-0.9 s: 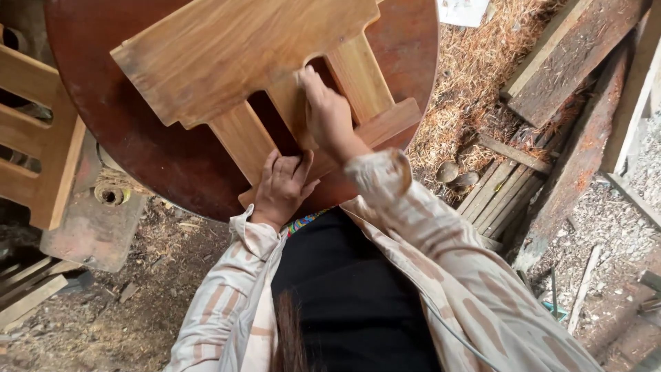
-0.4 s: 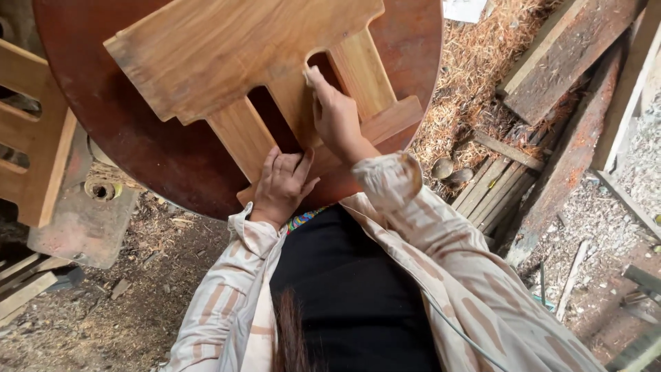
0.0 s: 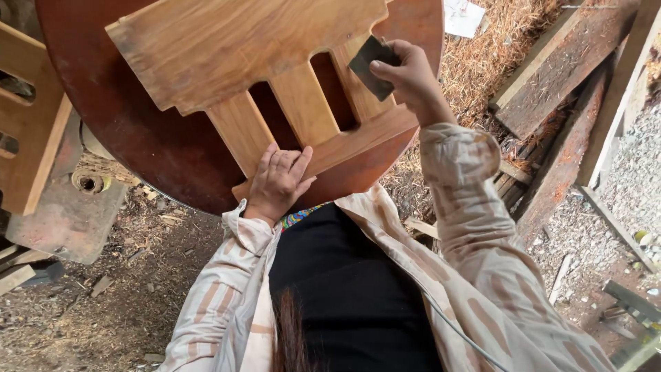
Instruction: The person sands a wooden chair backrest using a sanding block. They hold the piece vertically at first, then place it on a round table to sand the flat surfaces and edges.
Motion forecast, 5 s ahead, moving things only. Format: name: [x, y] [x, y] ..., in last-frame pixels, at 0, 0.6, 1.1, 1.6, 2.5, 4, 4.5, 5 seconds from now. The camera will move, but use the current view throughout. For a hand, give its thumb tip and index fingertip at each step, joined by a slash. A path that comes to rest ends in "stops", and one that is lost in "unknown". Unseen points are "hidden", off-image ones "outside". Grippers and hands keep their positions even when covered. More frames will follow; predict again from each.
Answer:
slatted wooden chair backrest: [287, 77] [256, 78] [172, 119] [115, 171] [174, 155] [219, 142] [242, 136] [236, 131]
dark folded sandpaper piece: [374, 67] [374, 136] [264, 223] [312, 161] [272, 144] [263, 166] [254, 156] [257, 155]
left hand: [313, 176]/[309, 148] [245, 193]/[251, 162] [211, 205]/[152, 197] [103, 261]/[17, 195] [197, 226]/[63, 142] [240, 244]/[111, 140] [253, 239]/[129, 147] [243, 241]/[113, 140]
right hand: [371, 66]/[374, 55] [369, 133]/[368, 122] [252, 223]/[253, 212] [316, 164]/[291, 150] [274, 145]/[260, 130] [256, 164]/[257, 161] [260, 158]/[257, 152] [262, 156]/[262, 152]

